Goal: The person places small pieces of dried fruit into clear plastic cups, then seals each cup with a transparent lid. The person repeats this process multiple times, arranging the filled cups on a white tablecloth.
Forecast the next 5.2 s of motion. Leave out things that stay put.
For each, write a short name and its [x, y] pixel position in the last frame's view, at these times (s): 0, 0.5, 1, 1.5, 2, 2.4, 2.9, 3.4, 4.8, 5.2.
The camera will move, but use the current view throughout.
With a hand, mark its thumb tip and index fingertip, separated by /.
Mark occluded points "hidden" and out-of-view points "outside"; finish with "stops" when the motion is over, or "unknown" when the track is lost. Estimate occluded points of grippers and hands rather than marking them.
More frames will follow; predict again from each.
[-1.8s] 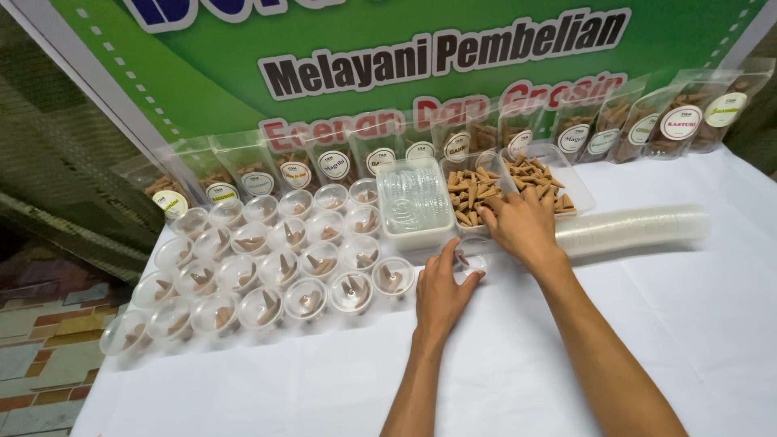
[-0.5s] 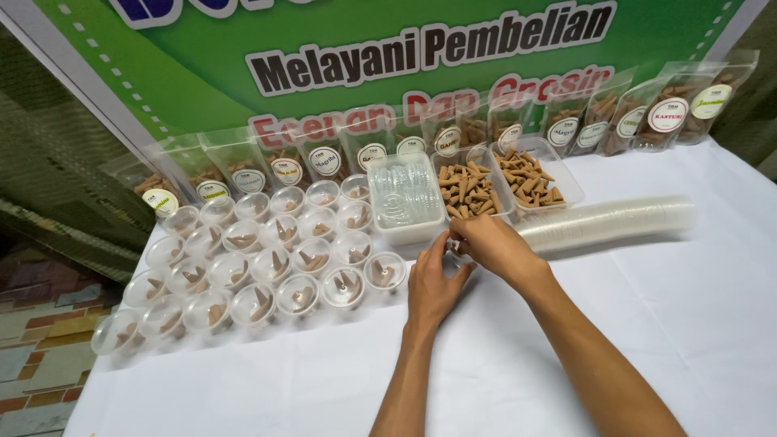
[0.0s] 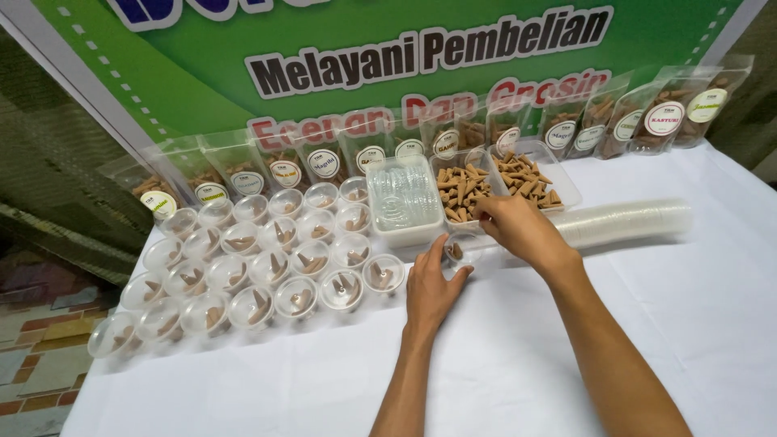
small brown cone: hidden hidden [477, 195] [465, 249] [466, 254] [464, 256] [464, 256] [464, 256] hidden hidden
small brown cone: hidden hidden hidden hidden hidden hidden hidden [465, 194] [450, 260] hidden
left hand: [468, 273]/[444, 238] [469, 272]/[445, 237] [468, 272]/[445, 237] [469, 269]/[444, 234] [468, 269]/[445, 234] [468, 271]/[445, 235] [467, 270]/[443, 235] [466, 270]/[444, 236] [452, 277]/[430, 243] [456, 273]/[432, 239]
right hand: [487, 225]/[479, 221] [463, 209]/[464, 206] [484, 202]/[475, 193] [472, 249]/[469, 249] [474, 247]/[469, 245] [498, 222]/[489, 213] [452, 208]/[450, 205] [475, 195]/[471, 189] [454, 260]/[454, 258] [455, 249]/[448, 252]

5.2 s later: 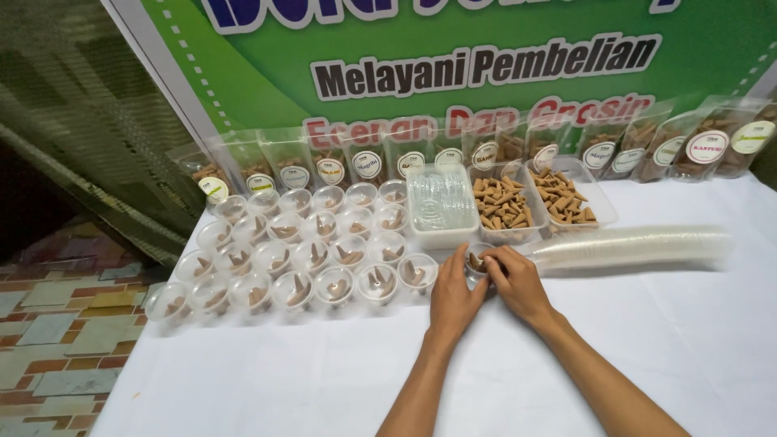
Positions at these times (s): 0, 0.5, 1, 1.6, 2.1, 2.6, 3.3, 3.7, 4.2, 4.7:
round transparent lid: hidden hidden hidden hidden [430, 151] [498, 275] [486, 278] [489, 287] stops
left hand: [487, 280]/[466, 244] [482, 280]/[460, 244] [486, 279]/[461, 248] [484, 280]/[461, 250] [484, 279]/[459, 247] [471, 292]/[461, 255] [467, 272]/[469, 267] [482, 271]/[482, 265] stops
right hand: [488, 257]/[480, 259] [483, 258]/[477, 256] [422, 191]/[417, 179] [429, 183]/[430, 174] [434, 160]/[437, 153] [517, 260]/[508, 251] [500, 265]/[494, 255] [496, 269]/[490, 262] [494, 271]/[485, 261] [497, 267]/[495, 261]

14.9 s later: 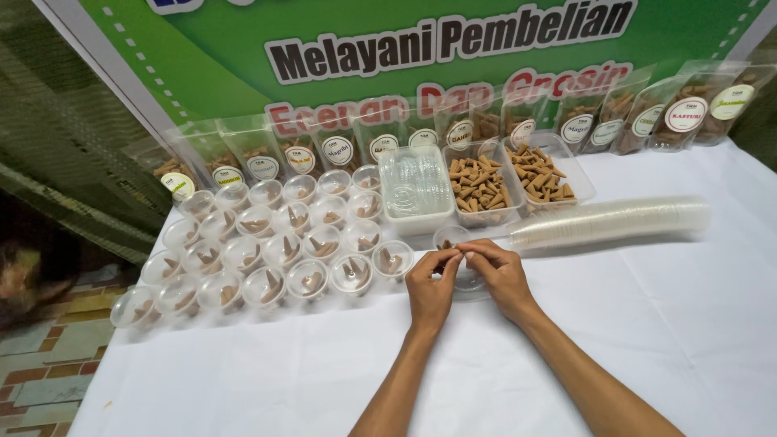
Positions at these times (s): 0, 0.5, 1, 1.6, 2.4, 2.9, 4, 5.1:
small clear plastic cup: [450, 243] [450, 243] [450, 243] [459, 247] [450, 257] [446, 260] [458, 251] [458, 250]
round transparent lid: [465, 269] [467, 266] [466, 269] [485, 237] [454, 249] [448, 255] [458, 245] [458, 244]
left hand: [461, 255]/[459, 253] [459, 254]/[456, 250] [460, 254]/[458, 250] [467, 266]/[454, 260] [465, 263]/[447, 248] [459, 263]/[440, 245] [449, 251]/[438, 234] [452, 251]/[441, 233]
right hand: [467, 255]/[457, 245] [469, 251]/[466, 244] [466, 253]/[458, 244] [501, 237]/[490, 219] [460, 256]/[450, 236] [458, 258]/[445, 240] [460, 259]/[470, 237] [464, 251]/[474, 240]

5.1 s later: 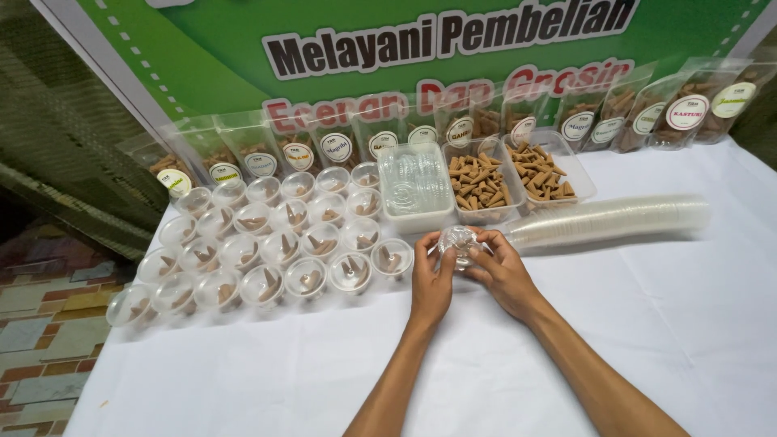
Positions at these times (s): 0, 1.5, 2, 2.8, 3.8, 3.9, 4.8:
small clear plastic cup: [458, 248] [457, 250] [461, 251] [462, 251] [198, 212] [189, 206] [161, 187]
round transparent lid: [458, 242] [457, 245] [461, 246] [464, 248] [196, 208] [188, 202] [159, 182]
left hand: [452, 248]/[440, 231] [448, 247]/[440, 234] [454, 248]/[445, 230] [443, 243]/[449, 231] [200, 224]/[184, 203] [191, 215]/[174, 194] [183, 192]/[164, 175]
right hand: [464, 249]/[473, 238] [465, 248]/[469, 237] [458, 256]/[467, 236] [455, 260]/[462, 234] [206, 230]/[212, 197] [197, 218]/[198, 190] [213, 210]/[195, 183]

